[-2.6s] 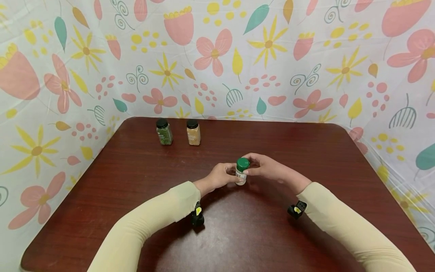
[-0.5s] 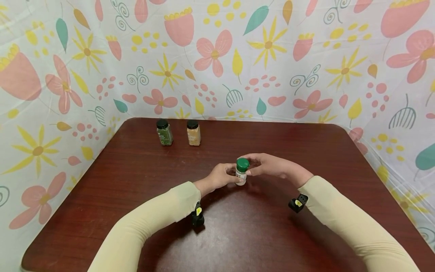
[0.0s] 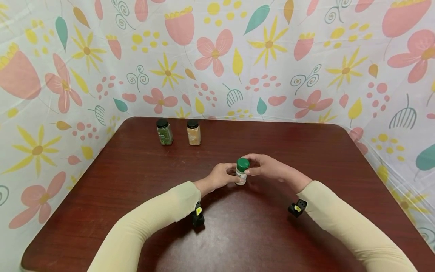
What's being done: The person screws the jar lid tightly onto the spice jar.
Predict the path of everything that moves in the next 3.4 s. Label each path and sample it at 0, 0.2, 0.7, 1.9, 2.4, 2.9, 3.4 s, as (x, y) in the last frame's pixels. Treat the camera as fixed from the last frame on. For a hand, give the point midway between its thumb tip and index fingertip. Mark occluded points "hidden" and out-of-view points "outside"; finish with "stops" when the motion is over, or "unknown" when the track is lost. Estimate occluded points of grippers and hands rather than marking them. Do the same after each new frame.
white-labeled spice jar: (241, 177) (241, 177) (241, 177) (241, 175) (238, 170) (234, 162) hidden
green jar lid: (243, 164) (243, 164) (243, 164) (242, 162) (239, 157) (235, 149) hidden
left hand: (252, 174) (251, 174) (252, 175) (251, 172) (248, 166) (243, 159) unknown
right hand: (249, 167) (249, 167) (249, 167) (257, 172) (261, 173) (265, 173) unknown

